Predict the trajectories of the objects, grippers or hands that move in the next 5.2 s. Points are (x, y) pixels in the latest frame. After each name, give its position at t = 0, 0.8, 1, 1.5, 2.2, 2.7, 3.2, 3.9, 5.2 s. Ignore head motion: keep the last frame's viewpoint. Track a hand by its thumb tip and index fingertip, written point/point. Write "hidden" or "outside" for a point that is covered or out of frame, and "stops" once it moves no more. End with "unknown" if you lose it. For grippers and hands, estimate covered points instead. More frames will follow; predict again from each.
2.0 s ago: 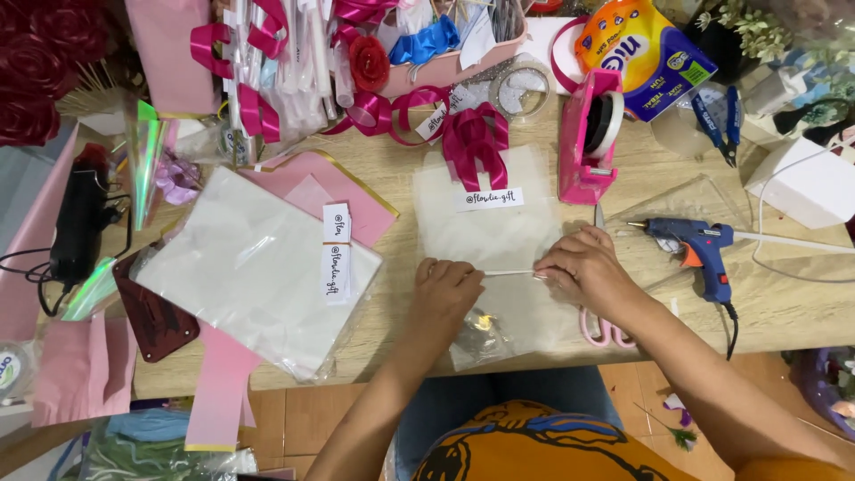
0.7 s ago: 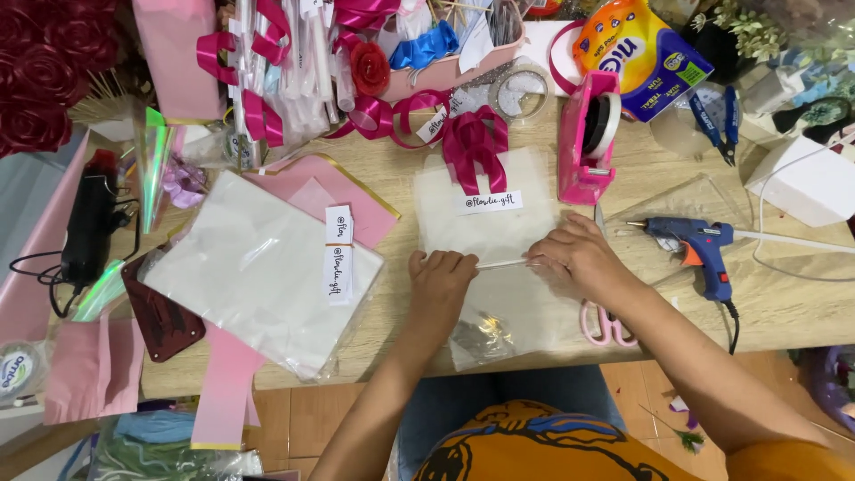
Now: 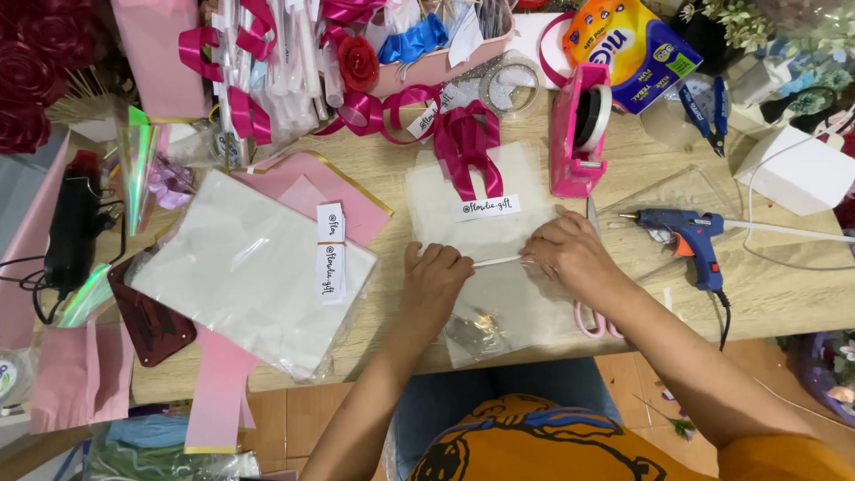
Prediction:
clear plastic bag with magenta ribbon handle and white label: (490, 232) (491, 234) (494, 250) (497, 269) (497, 269) (497, 270) (500, 274) (519, 308) (521, 266)
left hand: (471, 267)/(463, 270) (471, 263)/(462, 269) (480, 287)/(467, 288) (485, 302)/(474, 292) (476, 283)/(466, 283) (480, 286)/(469, 282) (478, 291)/(470, 285) (485, 341)/(485, 341) (545, 262)/(532, 273)
right hand: (523, 259)/(527, 252) (524, 255)/(527, 250) (528, 272)/(530, 265) (529, 285)/(532, 278) (529, 271)/(529, 265) (528, 273)/(529, 265) (526, 283)/(528, 271) (578, 311)/(571, 299) (557, 246)/(561, 205)

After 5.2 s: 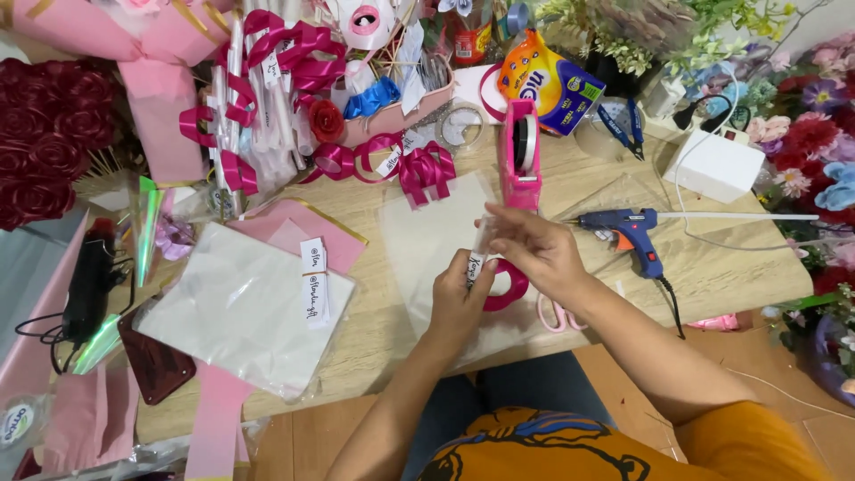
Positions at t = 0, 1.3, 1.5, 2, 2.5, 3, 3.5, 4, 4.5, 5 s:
clear plastic bag with magenta ribbon handle and white label: (474, 269) (486, 197) (499, 194) (503, 193) (499, 197) (499, 197) (500, 198) (498, 196) (490, 252) (499, 265)
left hand: (494, 261)/(486, 274) (498, 191)/(496, 210) (514, 189)/(511, 202) (516, 195)/(515, 207) (516, 194)/(517, 204) (515, 192)/(518, 200) (516, 192)/(517, 203) (515, 192)/(513, 205) (501, 221)/(507, 251) (510, 233)/(514, 257)
right hand: (495, 243)/(492, 209) (533, 162)/(541, 168) (533, 164)/(536, 174) (531, 161)/(535, 170) (531, 176)/(532, 179) (528, 182)/(531, 185) (529, 185)/(533, 192) (534, 198)/(537, 200) (532, 215)/(516, 208) (524, 213)/(500, 216)

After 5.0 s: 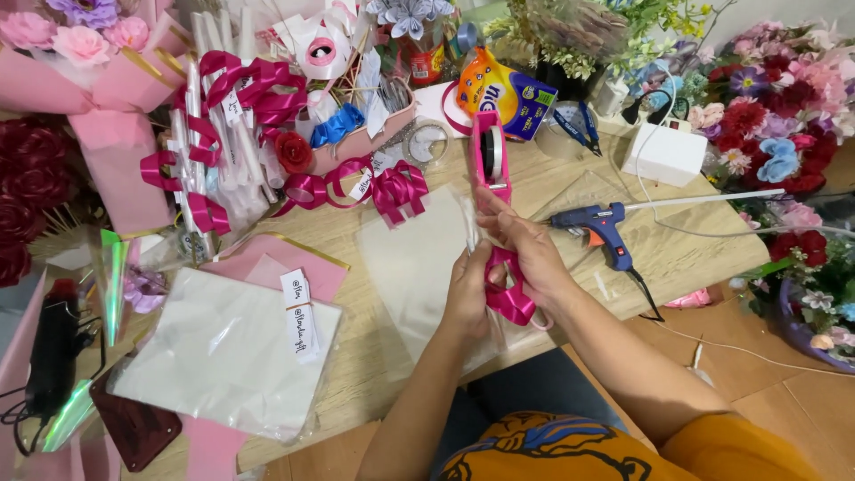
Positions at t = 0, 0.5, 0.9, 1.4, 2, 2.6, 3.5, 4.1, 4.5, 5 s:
clear plastic bag with magenta ribbon handle and white label: (480, 270) (483, 274) (486, 285) (487, 289) (417, 262) (407, 263) (456, 290) (454, 266) (450, 229) (456, 227)
left hand: (486, 238)/(493, 261) (489, 244)/(496, 263) (494, 261)/(499, 283) (502, 271)/(501, 298) (395, 237)/(411, 251) (370, 247)/(390, 254) (497, 299)/(501, 269) (497, 252)/(503, 238) (487, 224)/(490, 217) (492, 225)/(495, 219)
right hand: (497, 217)/(474, 223) (500, 215)/(481, 204) (520, 212)/(511, 186) (483, 242)/(477, 230) (505, 264)/(480, 231) (468, 276)/(464, 267) (509, 278)/(498, 277) (513, 243)/(511, 221) (510, 176)/(510, 170) (496, 170)/(502, 177)

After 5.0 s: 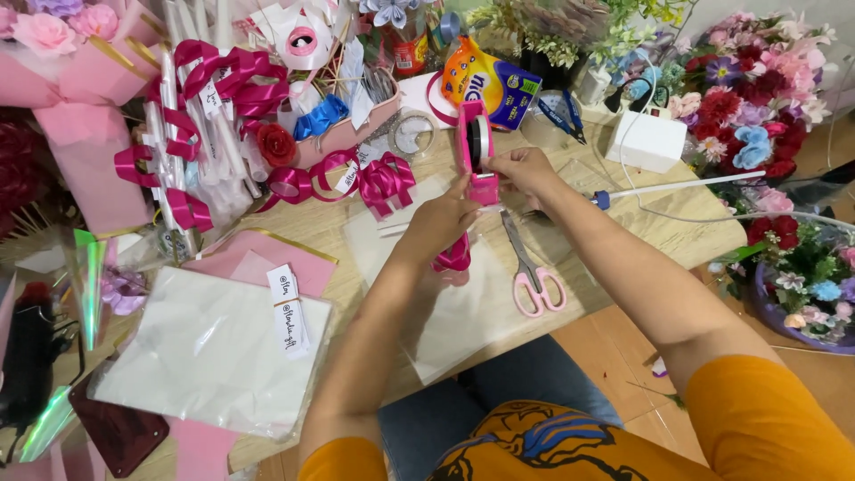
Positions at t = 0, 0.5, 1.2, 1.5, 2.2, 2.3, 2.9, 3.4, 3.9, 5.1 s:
clear plastic bag with magenta ribbon handle and white label: (444, 219) (448, 216) (453, 220) (456, 223) (461, 225) (462, 226) (458, 224) (449, 262) (446, 298) (441, 293)
left hand: (480, 217)/(483, 210) (484, 210)/(487, 206) (484, 213)/(485, 211) (495, 218)/(499, 213) (494, 221)/(494, 222) (494, 220)/(495, 221) (495, 218)/(498, 214) (481, 248)/(483, 236) (485, 287)/(491, 264) (472, 286)/(480, 280)
right hand: (482, 161)/(488, 168) (481, 157)/(489, 164) (491, 175)/(493, 179) (492, 169)/(491, 168) (494, 178)/(494, 181) (494, 181)/(496, 184) (503, 186)/(503, 185) (498, 258)/(509, 176) (510, 275)/(524, 201) (490, 267)/(491, 268)

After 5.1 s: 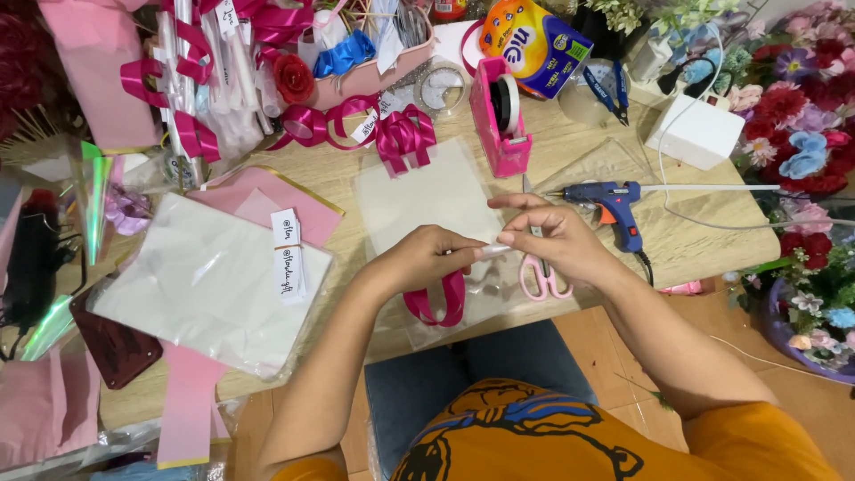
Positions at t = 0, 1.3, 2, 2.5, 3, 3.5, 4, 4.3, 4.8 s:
clear plastic bag with magenta ribbon handle and white label: (444, 259) (443, 264) (429, 272) (441, 264) (455, 194) (356, 224) (360, 228) (367, 228) (342, 217)
left hand: (477, 257)/(487, 253) (481, 267)/(494, 262) (485, 266)/(477, 267) (483, 266)/(496, 251) (472, 273)/(448, 223) (379, 265)/(388, 274) (368, 271)/(383, 253) (381, 279)/(388, 253) (367, 278)/(353, 241)
right hand: (499, 240)/(500, 242) (505, 229)/(499, 223) (500, 265)/(493, 248) (510, 274)/(502, 264) (502, 259)/(486, 269) (491, 282)/(469, 268) (519, 262)/(503, 247) (555, 242)/(542, 231) (535, 240)/(522, 231)

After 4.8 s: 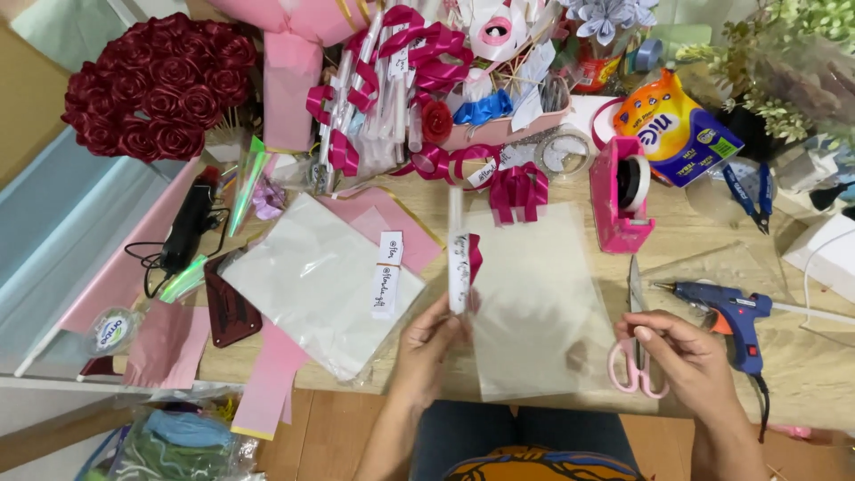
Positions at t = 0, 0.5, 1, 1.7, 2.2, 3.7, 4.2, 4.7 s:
clear plastic bag with magenta ribbon handle and white label: (458, 263) (371, 50) (375, 41) (373, 55) (373, 55) hidden hidden hidden
left hand: (460, 323)/(455, 284) (358, 108)/(353, 88) (371, 68)/(370, 44) (421, 276)/(434, 260) (466, 308)/(461, 286) (475, 320)/(469, 306) stops
right hand: (640, 333)/(627, 320) (642, 320)/(627, 308) (647, 325)/(630, 314) (650, 345)/(634, 329) (658, 358)/(638, 346) (565, 396)/(558, 358) (583, 345)/(581, 311) (589, 344)/(590, 313)

